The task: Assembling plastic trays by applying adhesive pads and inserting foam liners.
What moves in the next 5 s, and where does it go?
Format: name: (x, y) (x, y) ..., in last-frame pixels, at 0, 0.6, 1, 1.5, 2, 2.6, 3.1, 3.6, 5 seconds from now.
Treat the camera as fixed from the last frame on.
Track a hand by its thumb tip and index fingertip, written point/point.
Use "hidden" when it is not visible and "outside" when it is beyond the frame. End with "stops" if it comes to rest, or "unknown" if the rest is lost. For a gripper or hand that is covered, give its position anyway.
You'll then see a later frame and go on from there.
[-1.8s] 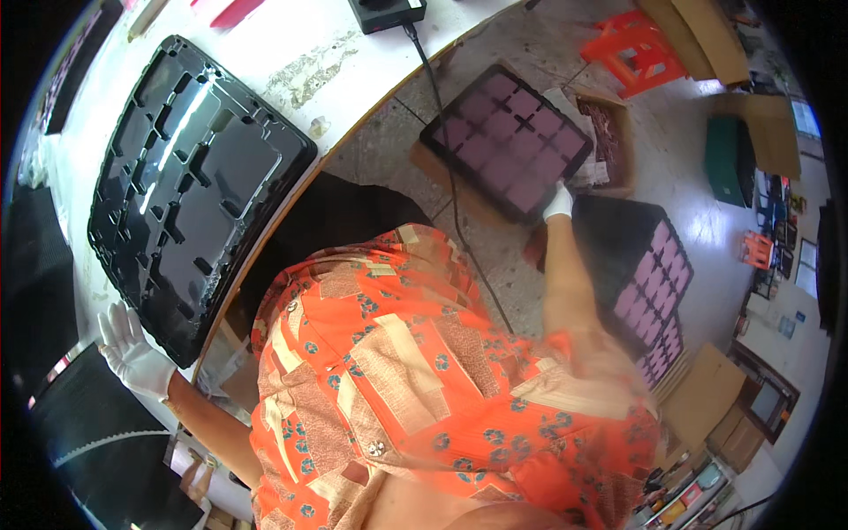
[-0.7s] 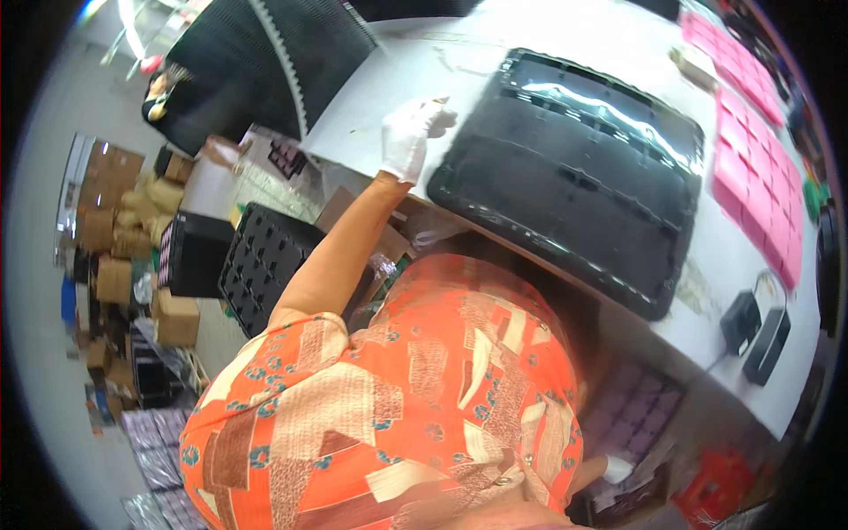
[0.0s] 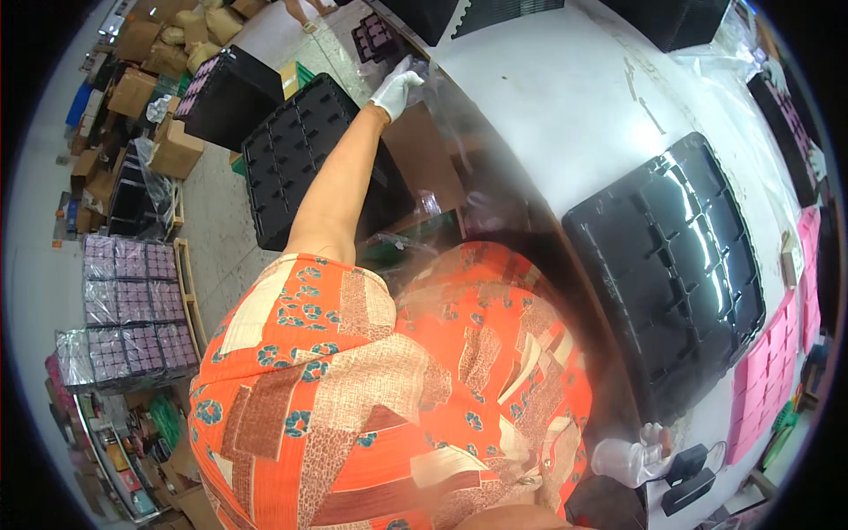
long strip of adhesive pads: (460, 16) (546, 125) (570, 134) (602, 154) (599, 161) (601, 171) (596, 167) (613, 164) (586, 89)
left hand: (419, 77)/(417, 58) (537, 157)/(554, 169) (571, 161)/(585, 167) (591, 180)/(603, 184) (589, 183)/(589, 199) (583, 191)/(593, 207) (582, 195)/(587, 205) (591, 204)/(598, 217) (582, 177)/(584, 190)
right hand: (659, 459)/(660, 443) (612, 248)/(607, 234) (563, 256)/(557, 261) (598, 214)/(600, 209) (580, 248)/(580, 231) (642, 250)/(650, 247) (636, 245)/(659, 249) (616, 229)/(625, 221) (721, 199)/(723, 198)

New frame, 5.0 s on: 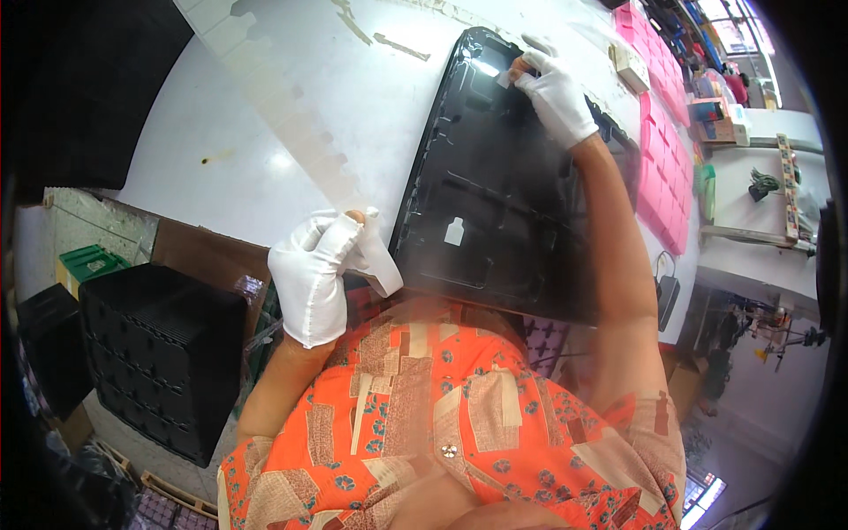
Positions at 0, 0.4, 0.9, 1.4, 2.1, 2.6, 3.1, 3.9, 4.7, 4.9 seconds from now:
long strip of adhesive pads: (281, 113) (283, 115) (316, 156) (381, 187) (424, 188) (414, 166) (456, 179) (328, 222) (448, 235) (455, 241)
small adhesive pad: hidden hidden hidden hidden (487, 319) (621, 165) (620, 162) hidden hidden hidden
left hand: (350, 217)/(362, 219) (352, 222)/(362, 223) (367, 219)/(370, 213) (402, 244)/(415, 237) (417, 228)/(421, 224) (290, 209)/(298, 200) (299, 212)/(308, 203) (348, 221)/(352, 211) (435, 262)/(436, 262) (451, 278)/(454, 275)
right hand: (516, 74)/(518, 70) (502, 72)/(521, 66) (499, 70)/(528, 75) (443, 250)/(443, 236) (489, 304)/(498, 310) (625, 158)/(624, 156) (620, 159)/(625, 159) (626, 149)/(647, 153) (462, 276)/(470, 265) (476, 293)/(484, 310)

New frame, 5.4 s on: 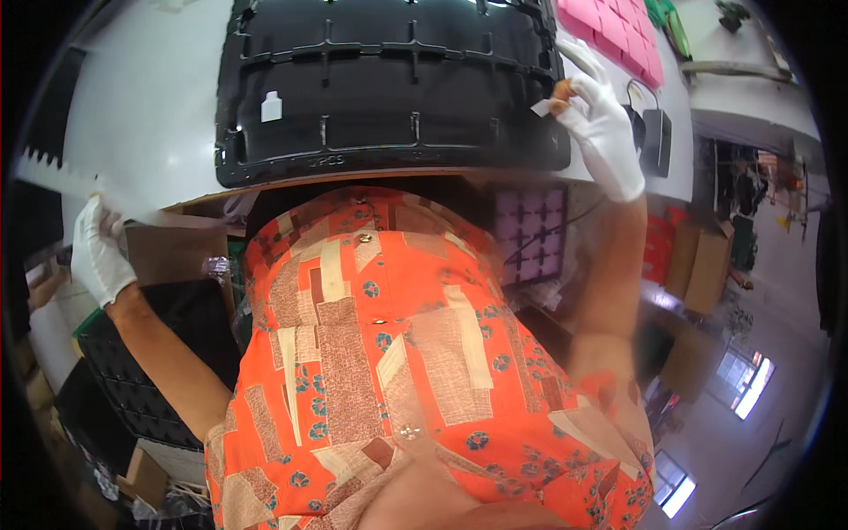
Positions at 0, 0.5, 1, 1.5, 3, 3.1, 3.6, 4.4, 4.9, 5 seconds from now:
long strip of adhesive pads: (69, 180) (63, 173) (36, 180) stops
small adhesive pad: (542, 107) (539, 114) (523, 102) (532, 105) (532, 105) (532, 105) hidden hidden hidden hidden
white pad backing paper scraps: hidden hidden hidden hidden hidden hidden (429, 168) (230, 162) (226, 124) (225, 116)
left hand: (94, 205)/(96, 195) (96, 206)/(96, 197) (68, 258)/(56, 261) (133, 194)/(113, 169) (306, 140)/(275, 98) (309, 140)/(276, 98) (384, 193)/(390, 144) (216, 176)/(224, 165) (292, 162)/(299, 133) (332, 166)/(343, 134)
right hand: (553, 104)/(559, 97) (543, 110)/(546, 100) (519, 96)/(551, 91) (545, 105)/(572, 112) (539, 100)/(540, 91) (540, 106)/(541, 99) (456, 160)/(452, 141) (305, 71)/(301, 70) (401, 87)/(398, 80) (368, 117)/(367, 107)

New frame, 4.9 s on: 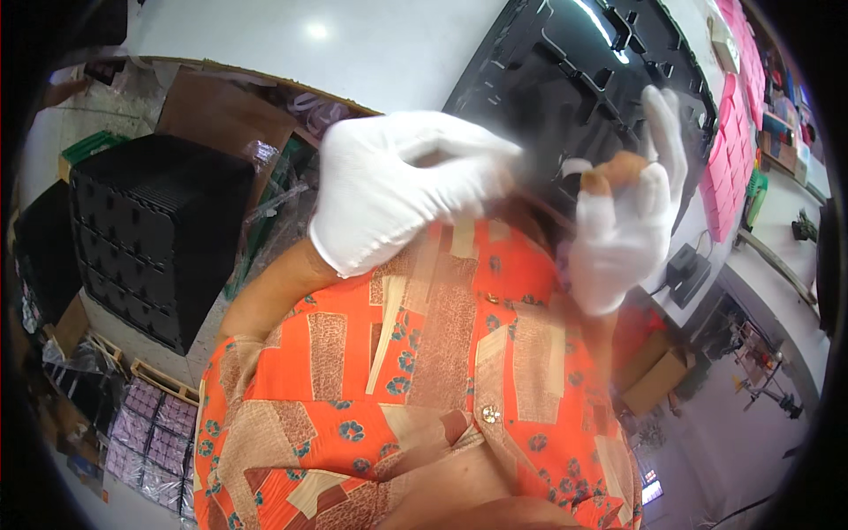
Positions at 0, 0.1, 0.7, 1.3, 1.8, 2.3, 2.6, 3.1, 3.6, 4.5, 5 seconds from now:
white pad backing paper scraps: (438, 78) (444, 71) (487, 29) (497, 71) (573, 157) (517, 138) (507, 134) (514, 146) (546, 166) hidden hidden
left hand: (486, 168)/(497, 140) (520, 200)/(528, 167) (475, 18)/(473, 17) (486, 68)/(485, 56) (579, 122)/(576, 97) (507, 117)/(517, 106) (495, 112)/(504, 101) (501, 130)/(512, 116) (537, 150)/(542, 136) (526, 226)/(530, 209) (318, 98)/(319, 101)
right hand: (593, 171)/(602, 173) (567, 182)/(580, 185) outside outside (596, 136)/(620, 134) (666, 135)/(680, 137) (669, 123)/(673, 128) (668, 119)/(667, 122) (676, 120)/(682, 122) (547, 217)/(561, 220) (550, 178)/(544, 152)

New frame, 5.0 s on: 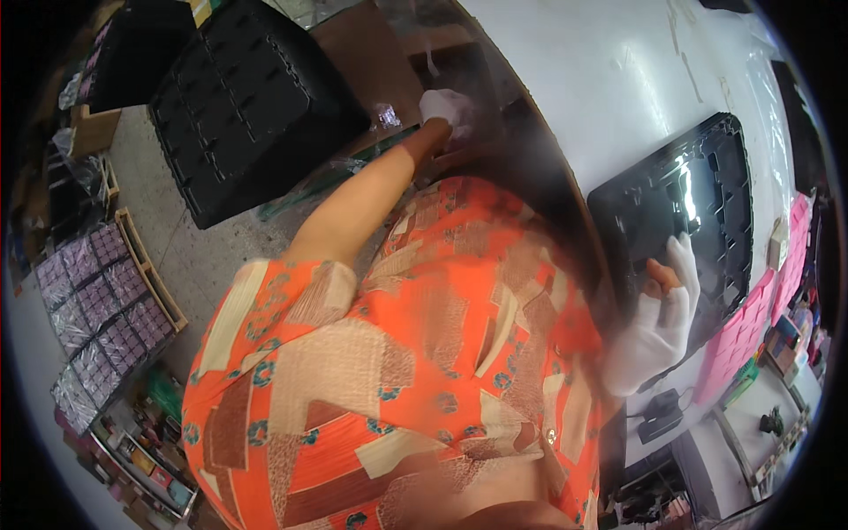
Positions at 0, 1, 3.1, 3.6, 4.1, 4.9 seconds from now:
left hand: (469, 106)/(466, 109) (503, 118)/(495, 132) unknown
right hand: (648, 282)/(654, 265) outside unknown

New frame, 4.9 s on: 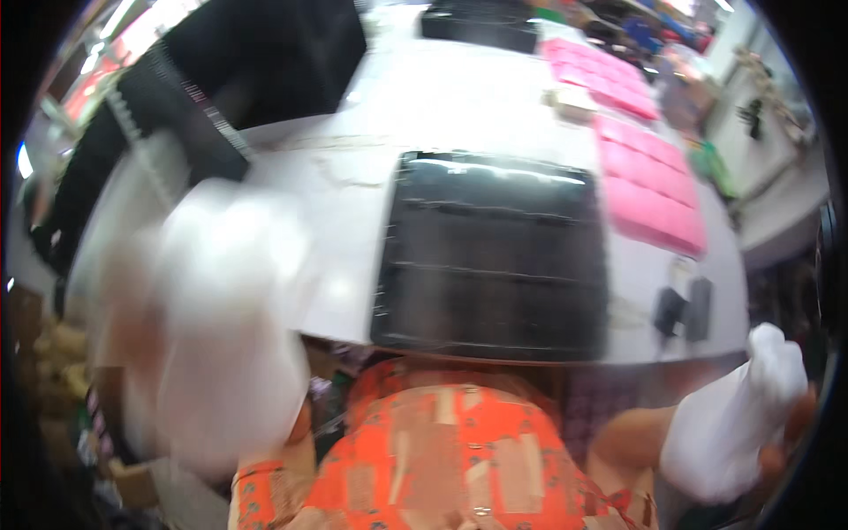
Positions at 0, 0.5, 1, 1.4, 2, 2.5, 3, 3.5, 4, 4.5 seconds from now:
left hand: (194, 232)/(211, 160) (308, 112)/(311, 122) (352, 192)/(357, 185) (356, 192)/(361, 184) (354, 189)/(360, 183) (343, 196)/(349, 188) (348, 194)/(353, 184) (353, 196)/(359, 188) stops
right hand: (761, 460)/(776, 424) (642, 293)/(637, 281) (656, 288)/(643, 280) (658, 283)/(645, 277) (659, 283)/(647, 275) (649, 288)/(638, 282) (644, 282)/(637, 277) (653, 286)/(646, 280) stops

